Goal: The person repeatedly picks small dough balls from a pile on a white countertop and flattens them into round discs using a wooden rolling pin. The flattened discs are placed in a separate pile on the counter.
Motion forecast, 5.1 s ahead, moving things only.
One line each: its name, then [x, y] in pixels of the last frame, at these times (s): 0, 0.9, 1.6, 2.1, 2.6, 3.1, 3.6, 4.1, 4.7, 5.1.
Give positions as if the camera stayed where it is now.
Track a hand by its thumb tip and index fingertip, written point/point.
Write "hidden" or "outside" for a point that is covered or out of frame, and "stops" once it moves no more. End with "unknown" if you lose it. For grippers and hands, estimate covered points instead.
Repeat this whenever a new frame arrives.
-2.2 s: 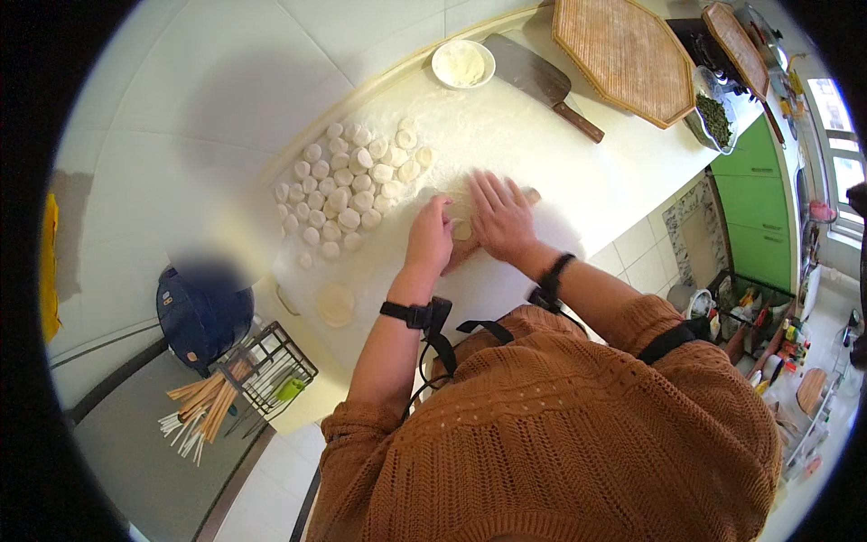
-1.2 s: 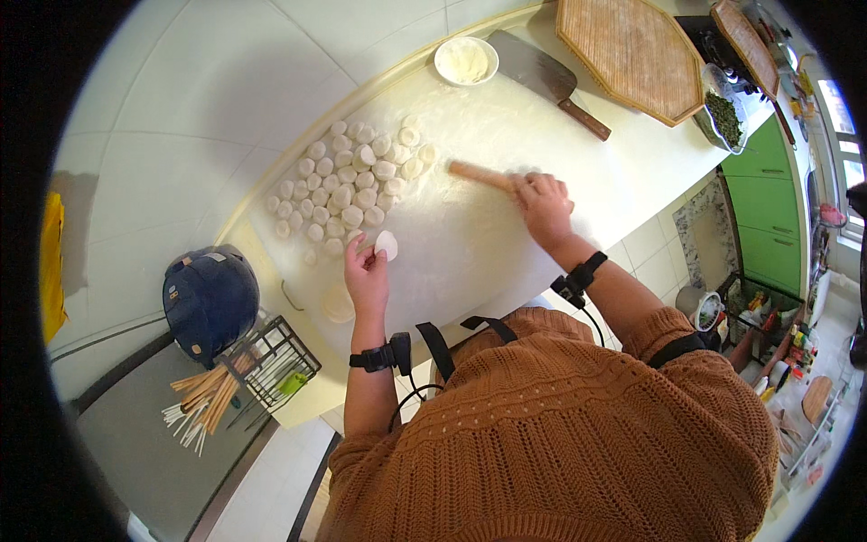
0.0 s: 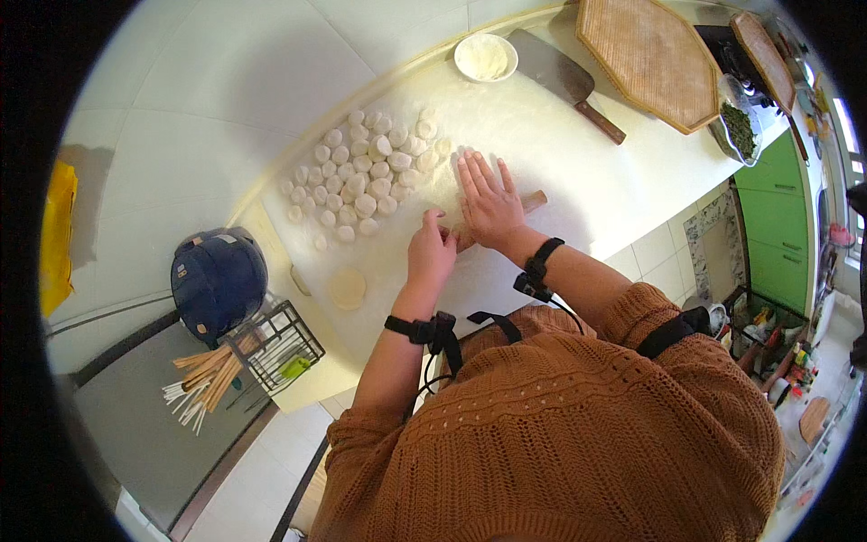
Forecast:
wooden rolling pin: [496, 224] [494, 219] [503, 252] [502, 251] [501, 246] [498, 240] [494, 220] [493, 216] [498, 240] [495, 223]
left hand: [452, 236]/[440, 216] [451, 228]/[449, 210] [443, 233]/[438, 218] [443, 237]/[435, 217] [438, 234]/[429, 214] [446, 237]/[429, 210] [445, 231]/[434, 205] stops
right hand: [469, 206]/[470, 167] [473, 203]/[474, 163] [489, 239]/[489, 200] [486, 236]/[486, 200] [482, 231]/[488, 191] [484, 224]/[484, 185] [468, 201]/[466, 162] [471, 203]/[479, 164] [489, 222]/[493, 184] [469, 198]/[480, 161]

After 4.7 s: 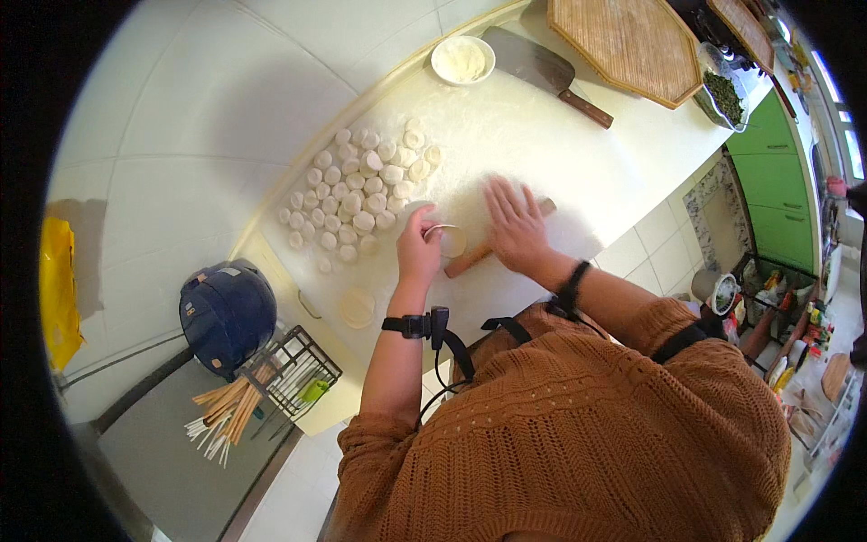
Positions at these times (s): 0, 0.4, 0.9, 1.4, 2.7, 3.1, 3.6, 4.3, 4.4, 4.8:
wooden rolling pin: [500, 240] [494, 224] [507, 240] [499, 230] [505, 248] [505, 249] [501, 248] [479, 220] [496, 237] [497, 250]
small white dough piece: [448, 240] [455, 234] [356, 296] stops
small white dough piece: hidden hidden [352, 249] [462, 235] [461, 253] [458, 247] [448, 247] [436, 231] [448, 249] [466, 263]
left hand: [439, 232]/[424, 205] [441, 233]/[430, 208] [374, 261]/[349, 248] [460, 245]/[448, 220] [444, 249]/[432, 230] [444, 250]/[420, 229] [438, 247]/[414, 231] [435, 235]/[423, 209] [435, 243]/[424, 216] [451, 267]/[428, 240]
right hand: [488, 224]/[487, 185] [465, 202]/[471, 163] [503, 235]/[499, 198] [467, 207]/[461, 170] [483, 236]/[479, 197] [490, 241]/[485, 204] [486, 243]/[482, 203] [440, 195]/[442, 156] [473, 223]/[471, 187] [474, 231]/[465, 195]

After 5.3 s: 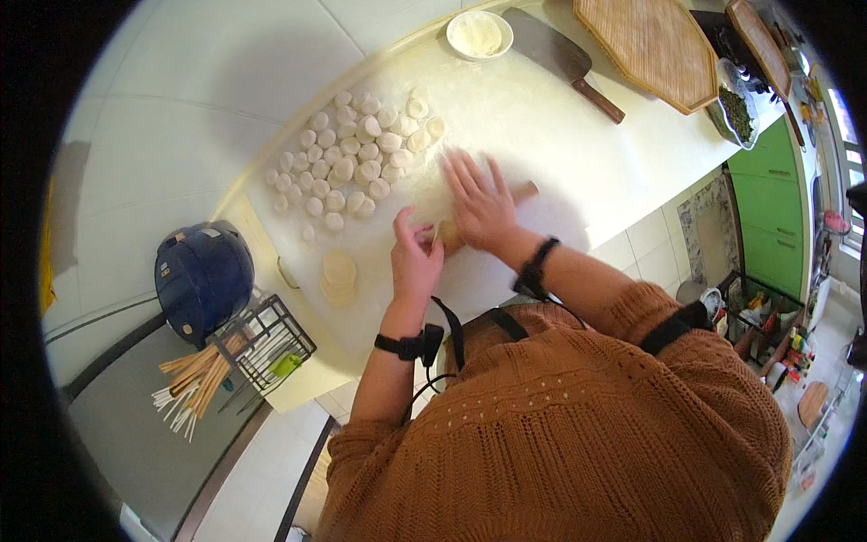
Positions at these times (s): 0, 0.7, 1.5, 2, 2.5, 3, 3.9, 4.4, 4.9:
wooden rolling pin: [488, 220] [494, 243] [476, 212] [478, 221] [502, 236] [548, 222] [522, 231] [511, 207] [504, 208]
small white dough piece: [444, 234] [437, 241] [430, 217] [431, 235] [328, 253] stops
small white dough piece: hidden hidden hidden hidden [337, 202] [405, 207] [460, 222] [464, 212] [458, 208]
left hand: [435, 237]/[416, 213] [423, 230]/[405, 206] [425, 228]/[416, 194] [418, 236]/[407, 210] [358, 223]/[336, 204] [403, 213]/[392, 184] [457, 225]/[447, 202] [464, 224]/[460, 203] [454, 222]/[450, 198]
right hand: [456, 201]/[452, 163] [477, 236]/[470, 194] [433, 195]/[441, 151] [438, 204]/[438, 162] [496, 233]/[494, 195] [541, 218]/[544, 183] [511, 232]/[513, 199] [479, 195]/[480, 153] [470, 186]/[475, 143]

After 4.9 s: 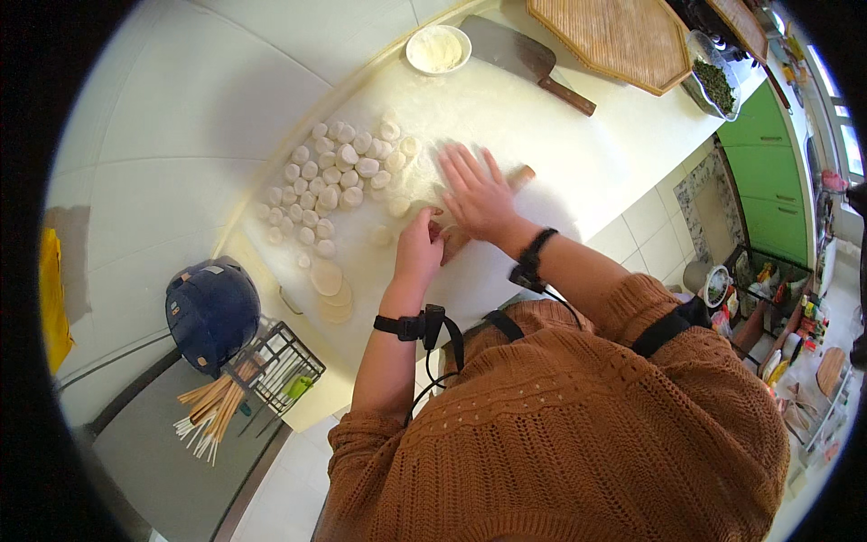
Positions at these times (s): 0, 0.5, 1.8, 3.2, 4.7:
wooden rolling pin: [485, 215] [485, 215] [478, 202] [478, 205] [511, 219]
small white dough piece: [443, 221] [435, 216] [427, 211] [425, 212] [462, 216]
left hand: [441, 234]/[435, 212] [438, 224]/[419, 199] [433, 222]/[412, 194] [428, 221]/[416, 195] [444, 210]/[418, 186]
right hand: [450, 199]/[449, 156] [450, 197]/[451, 155] [448, 188]/[449, 150] [442, 189]/[443, 147] [491, 212]/[498, 171]

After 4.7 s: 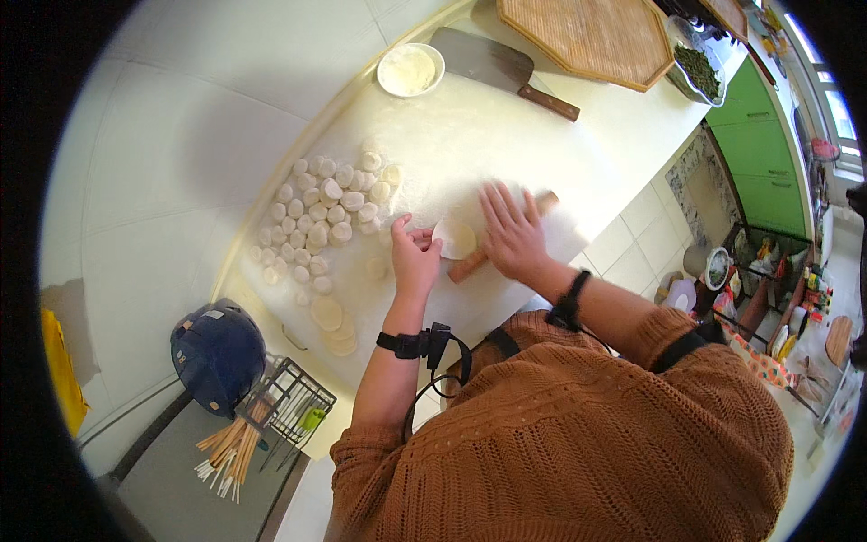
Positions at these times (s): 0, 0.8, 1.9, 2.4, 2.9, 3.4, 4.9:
wooden rolling pin: [504, 237] [494, 227] [502, 235] [468, 237] [465, 242] [474, 248] [493, 153]
small white dough piece: [454, 238] [443, 225] [336, 303] stops
small white dough piece: [375, 268] [375, 268] [381, 265] [430, 242] [427, 252] [424, 257] [382, 291]
left hand: [436, 234]/[407, 211] [425, 214]/[404, 193] [382, 271]/[364, 254] [431, 243]/[414, 218] [413, 250]/[399, 227] [407, 257]/[396, 233] [373, 293]/[355, 279]
right hand: [483, 231]/[486, 190] [473, 218]/[477, 177] [502, 238]/[496, 200] [443, 234]/[433, 193] [439, 230]/[432, 192] [459, 247]/[452, 209] [496, 162]/[491, 141]

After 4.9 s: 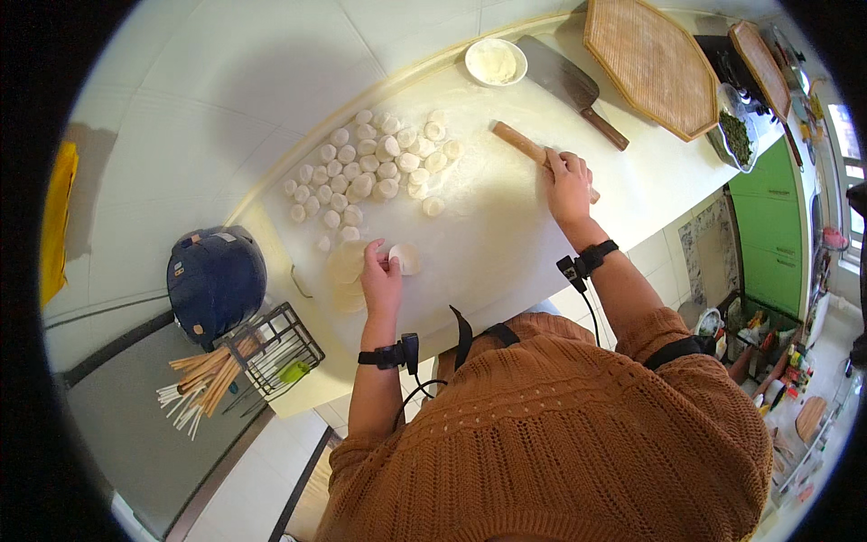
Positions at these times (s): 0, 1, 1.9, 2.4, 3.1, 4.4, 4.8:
wooden rolling pin: [545, 159] [545, 158] [545, 158] [545, 158] [545, 158] [511, 261] [508, 255]
small white dough piece: [404, 259] [412, 261] [415, 260] [414, 262] [416, 256] [463, 250] [460, 250]
small white dough piece: [433, 206] [433, 204] [412, 204] stops
left hand: [393, 259]/[380, 241] [402, 265]/[389, 260] [408, 265]/[396, 261] [405, 264]/[393, 260] [410, 258]/[396, 248] [454, 248]/[437, 230] [445, 241]/[434, 223]
right hand: [544, 168]/[545, 149] [462, 206]/[474, 204] [474, 184]/[473, 161] [479, 268]/[455, 252] [496, 218]/[485, 199] [490, 247]/[490, 206] [489, 248]/[488, 209]

